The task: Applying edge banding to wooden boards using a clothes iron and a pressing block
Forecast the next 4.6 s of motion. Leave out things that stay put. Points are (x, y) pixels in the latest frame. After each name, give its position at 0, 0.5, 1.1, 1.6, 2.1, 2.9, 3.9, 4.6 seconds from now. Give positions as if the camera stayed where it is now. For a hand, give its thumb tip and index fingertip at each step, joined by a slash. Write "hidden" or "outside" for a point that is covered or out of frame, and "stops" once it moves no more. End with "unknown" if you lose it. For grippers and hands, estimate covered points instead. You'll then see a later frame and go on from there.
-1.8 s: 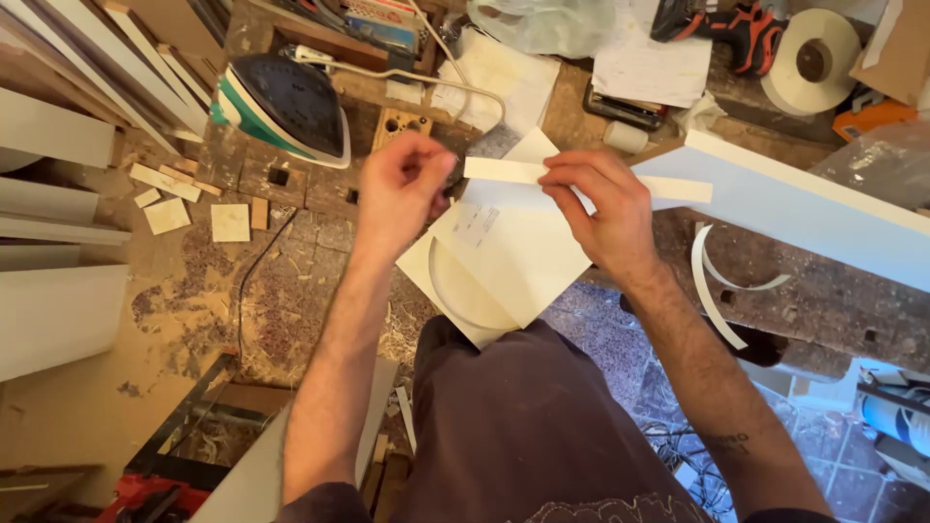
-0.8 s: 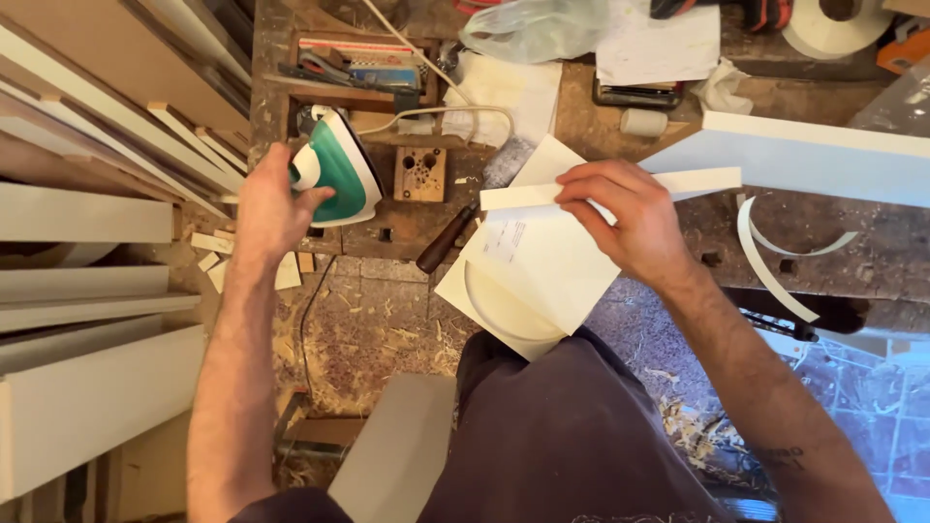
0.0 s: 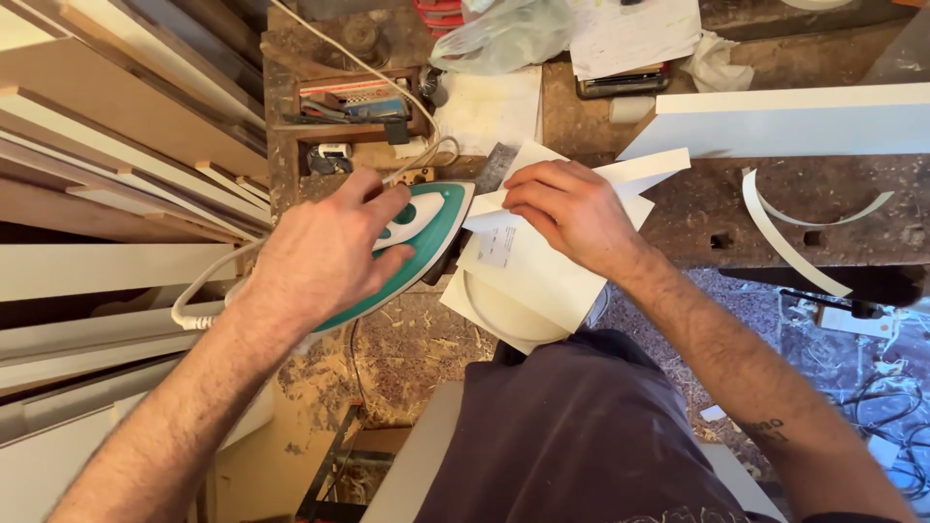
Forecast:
teal and white clothes iron: (378, 254) (395, 235) (438, 218) (511, 198) (555, 188) (606, 176) (626, 173) (621, 175)
short white board with edge banding: (559, 199) (559, 200) (566, 202) (607, 193) (644, 184) (644, 184) (635, 209) (635, 210)
left hand: (416, 257)/(401, 192) (420, 244)/(411, 188) (458, 236)/(455, 175) (521, 224)/(531, 161) (572, 218)/(576, 149) (602, 204)/(616, 142) (637, 204)/(659, 134) (631, 192)/(654, 135)
right hand: (510, 207)/(507, 202) (531, 200)/(534, 191) (629, 180)/(634, 174) (666, 170)/(661, 173) (685, 169)/(687, 168) (664, 180)/(671, 161) (666, 181)/(672, 174) (664, 179)/(668, 169)

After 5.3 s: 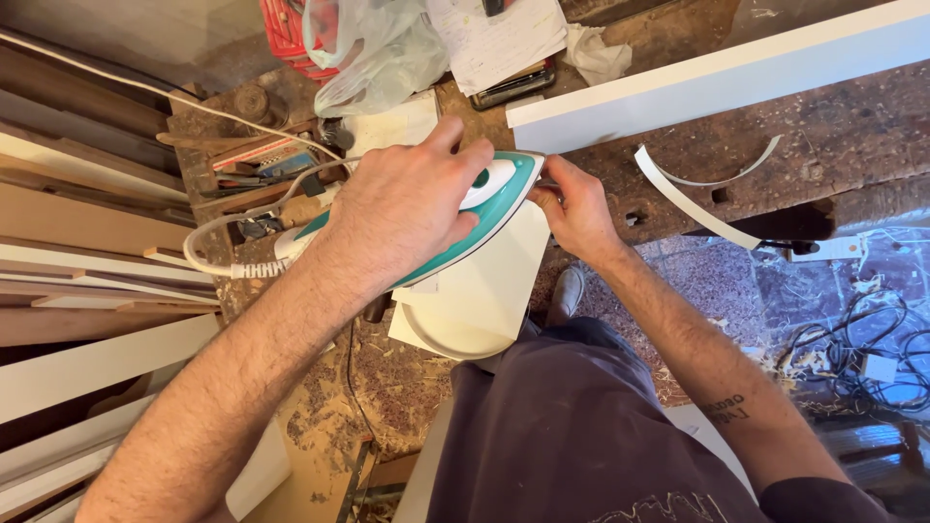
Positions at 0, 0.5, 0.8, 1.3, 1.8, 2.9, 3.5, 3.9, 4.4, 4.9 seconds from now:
teal and white clothes iron: (439, 215) (438, 212) (437, 212) (438, 211) (439, 212) (440, 210) (419, 222) (391, 234) (353, 250) (353, 252)
short white board with edge banding: (513, 221) (512, 219) (511, 220) (512, 219) (513, 219) (512, 220) (515, 203) (492, 210) (467, 221) (467, 222)
left hand: (467, 219)/(470, 162) (466, 217)/(472, 154) (466, 217)/(473, 155) (464, 214)/(471, 159) (464, 211)/(470, 158) (465, 215)/(473, 157) (449, 233)/(450, 167) (427, 249)/(421, 179) (384, 263)/(377, 199) (384, 264)/(379, 198)

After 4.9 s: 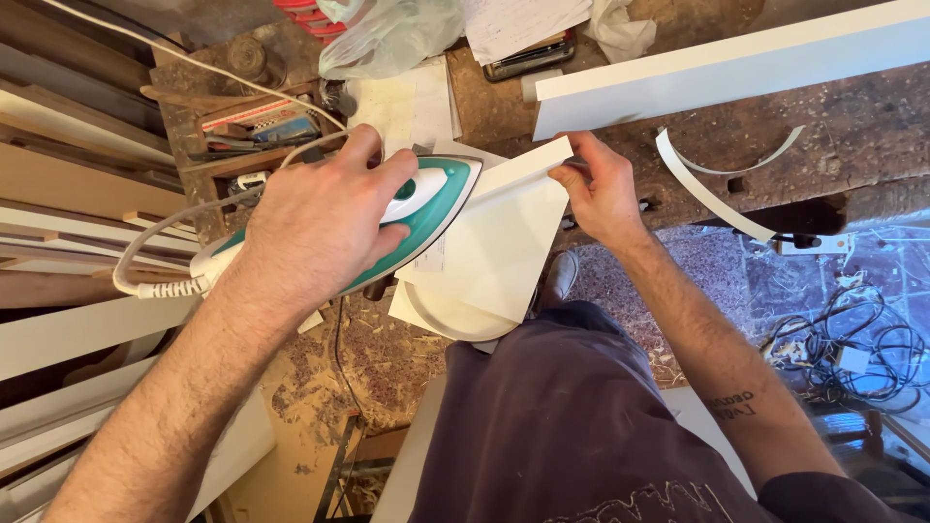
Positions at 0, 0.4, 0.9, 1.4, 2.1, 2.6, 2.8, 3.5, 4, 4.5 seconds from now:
teal and white clothes iron: (372, 224) (372, 224) (372, 225) (372, 225) (373, 224) (374, 229) (379, 225) (467, 186) (480, 179) (481, 177)
short white board with edge banding: (487, 198) (486, 197) (486, 197) (486, 197) (488, 197) (489, 200) (493, 197) (531, 208) (539, 205) (540, 203)
left hand: (405, 239)/(403, 165) (406, 239)/(405, 163) (403, 241)/(400, 168) (403, 239)/(400, 166) (411, 240)/(405, 165) (415, 245)/(408, 170) (419, 241)/(415, 165) (497, 203)/(512, 136) (508, 192)/(530, 118) (512, 192)/(532, 113)

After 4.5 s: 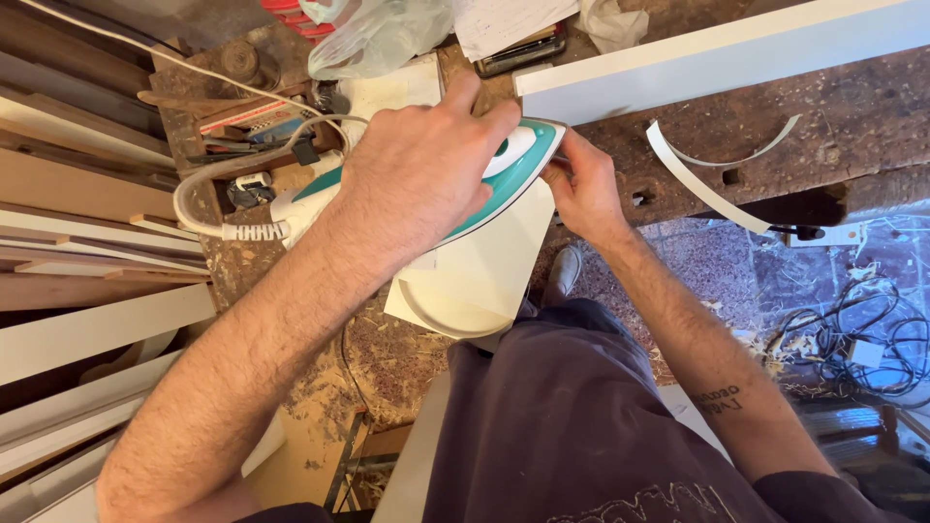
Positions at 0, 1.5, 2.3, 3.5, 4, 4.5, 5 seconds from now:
teal and white clothes iron: (450, 179) (448, 179) (414, 196) (321, 244) (304, 260) (299, 261) (209, 286)
short white board with edge banding: (520, 202) (518, 204) (515, 188) (460, 204) (459, 205) (464, 203) (451, 206)
left hand: (482, 192)/(498, 114) (476, 190)/(497, 117) (451, 218)/(457, 140) (347, 261)/(334, 195) (334, 274)/(318, 202) (332, 271)/(312, 209) (198, 299)/(144, 254)

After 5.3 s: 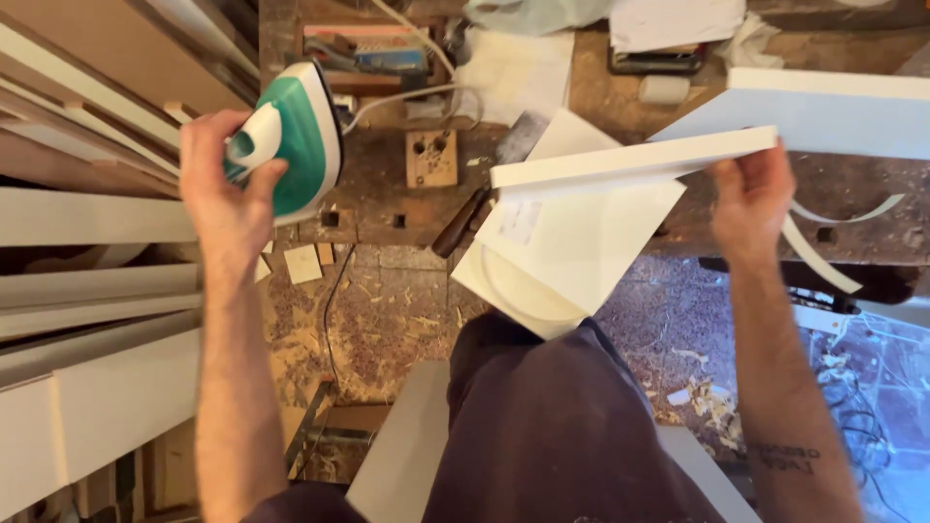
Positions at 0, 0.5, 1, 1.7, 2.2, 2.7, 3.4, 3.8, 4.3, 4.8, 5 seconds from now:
teal and white clothes iron: (291, 145) (315, 133) (300, 158) (302, 149) stops
wooden pressing block with holes: (432, 158) (432, 158) (432, 158) (432, 152) (471, 137) (510, 140) (792, 128) (709, 135) (488, 144) (705, 143) (819, 135)
short white board with edge banding: (618, 169) (611, 171) (616, 168) (624, 171) (620, 166) (632, 166) (739, 194) (696, 164) (620, 166) (665, 163) (561, 179)
left hand: (288, 158)/(250, 121) (288, 141)/(269, 118) (276, 176)/(246, 160) (438, 183)/(434, 112) (510, 201)/(484, 61) (525, 202)/(535, 75) (771, 180)/(840, 51) (694, 201)/(739, 73) (485, 218)/(486, 86) (669, 195)/(713, 81) (778, 189)/(838, 63)
right hand: (718, 156)/(741, 126) (699, 155)/(715, 127) (690, 154)/(703, 126) (702, 161)/(710, 141) (698, 152)/(713, 134) (706, 154)/(708, 141) (744, 159)/(744, 159) (720, 170)/(721, 147) (702, 157)/(714, 145) (707, 161)/(712, 141) (706, 165)/(709, 168)

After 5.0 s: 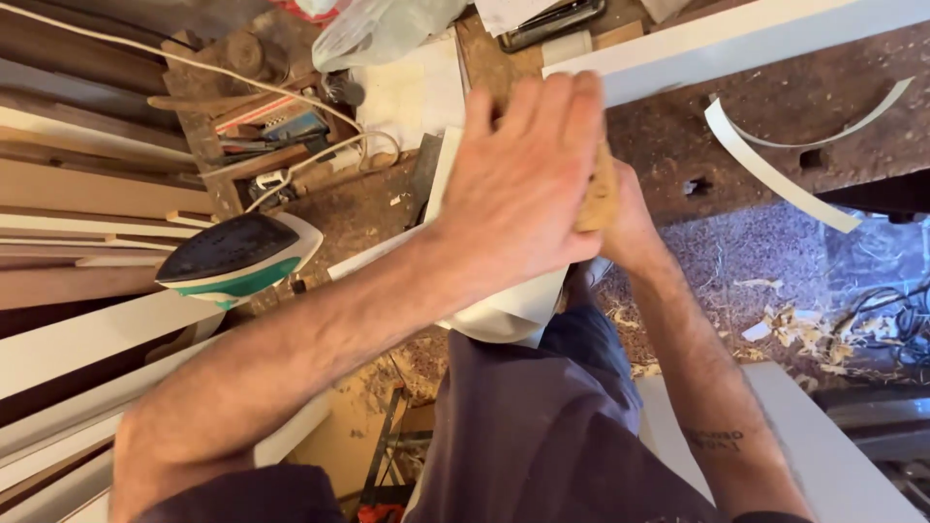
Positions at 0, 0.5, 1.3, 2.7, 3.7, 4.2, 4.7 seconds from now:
wooden pressing block with holes: (584, 177) (424, 246) (402, 244) (377, 258) (358, 222) (358, 222) hidden
short white board with edge banding: (407, 250) (474, 219) (470, 227) (474, 217) outside outside outside
left hand: (598, 222)/(588, 80) (437, 296)/(401, 185) (409, 301)/(370, 189) (357, 294)/(321, 234) (717, 375)/(765, 312) outside outside
right hand: (561, 181)/(570, 179) (552, 175)/(547, 186) (537, 182)/(530, 178) (526, 190)/(531, 158) outside outside outside

